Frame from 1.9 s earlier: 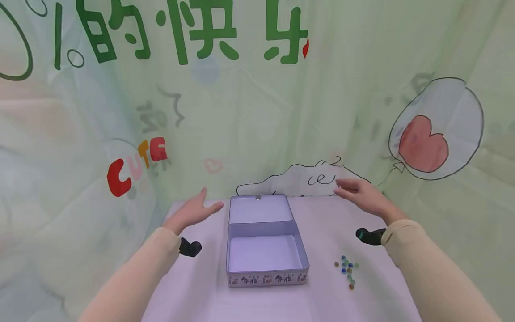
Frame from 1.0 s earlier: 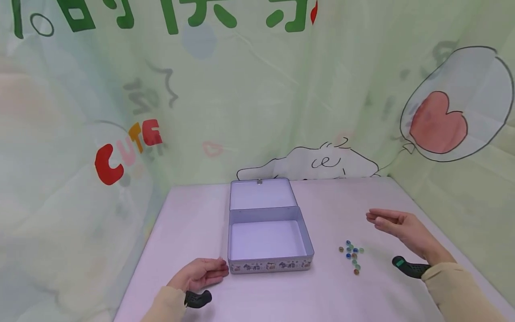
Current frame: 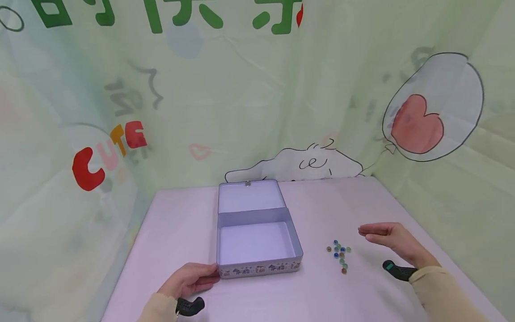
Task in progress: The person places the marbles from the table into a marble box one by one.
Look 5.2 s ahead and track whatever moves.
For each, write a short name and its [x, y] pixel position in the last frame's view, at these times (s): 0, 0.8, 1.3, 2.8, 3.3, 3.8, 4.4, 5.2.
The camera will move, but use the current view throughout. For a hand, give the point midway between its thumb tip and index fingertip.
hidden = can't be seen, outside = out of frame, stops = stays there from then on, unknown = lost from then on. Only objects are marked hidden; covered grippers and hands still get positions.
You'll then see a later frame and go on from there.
green glass marble: [348, 250] [348, 250] [349, 248] [291, 221] [252, 243] stops
right hand: [374, 234] [360, 247] [358, 248] [301, 220] [278, 217] [312, 219] [356, 241] [355, 249]

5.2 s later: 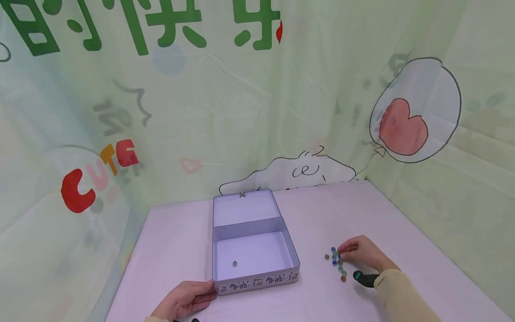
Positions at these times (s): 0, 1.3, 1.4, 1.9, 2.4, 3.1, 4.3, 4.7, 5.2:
dark blue glass marble: [340, 255] [278, 227] [266, 228] [245, 258] stops
blue glass marble: [333, 249] [333, 249] [333, 249] [333, 249] [333, 249] [333, 249] [331, 240] [304, 220] [264, 224]
right hand: [351, 254] [295, 221] [285, 222] [274, 224] [307, 221] [343, 239] [340, 236] [315, 215] [279, 219]

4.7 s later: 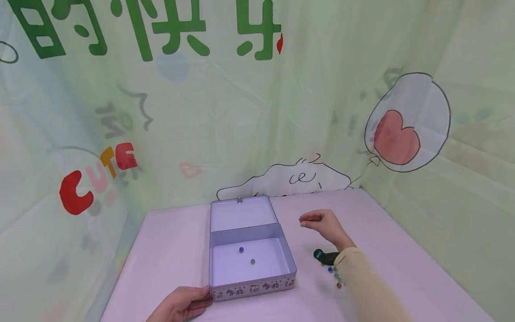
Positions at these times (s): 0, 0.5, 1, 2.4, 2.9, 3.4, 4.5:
blue glass marble: [302, 224] [264, 227] [263, 259] stops
green glass marble: [331, 259] [331, 259] [331, 259] [331, 259] [330, 258] [330, 253] [250, 235]
right hand: [312, 221] [277, 224] [271, 228] [344, 249] [340, 256] [340, 252] [263, 231]

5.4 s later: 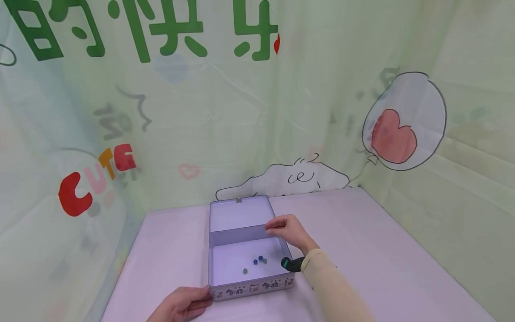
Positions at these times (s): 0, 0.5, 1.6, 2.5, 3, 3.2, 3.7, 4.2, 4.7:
amber glass marble: hidden hidden [337, 267] [340, 258] [314, 239] [288, 233] [248, 240] [247, 263] [247, 263]
right hand: [279, 229] [331, 232] [347, 264] [351, 257] [325, 236] [301, 230] [262, 237] [260, 238] [287, 232]

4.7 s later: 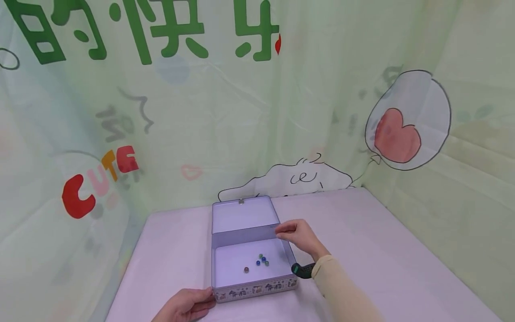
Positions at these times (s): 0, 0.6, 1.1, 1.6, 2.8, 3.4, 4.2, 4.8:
teal glass marble: [332, 264] [332, 264] [332, 264] [331, 263] [260, 235] [245, 261] stops
right hand: [289, 233] [347, 242] [345, 259] [343, 261] [275, 233] [256, 237] [287, 233] [345, 237]

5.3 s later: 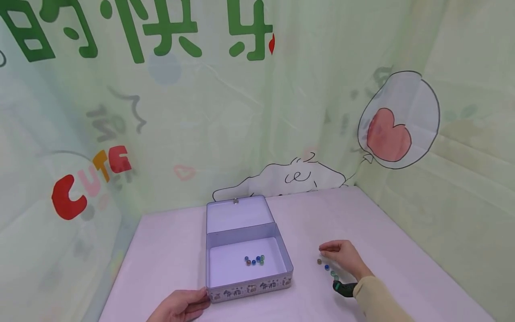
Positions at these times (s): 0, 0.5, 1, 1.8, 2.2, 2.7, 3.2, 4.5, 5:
amber glass marble: [319, 261] [318, 260] [316, 255] [273, 236] [233, 240] [232, 264] stops
right hand: [332, 251] [328, 259] [327, 255] [289, 233] [256, 236] [249, 241] [258, 238] [340, 261] [338, 266]

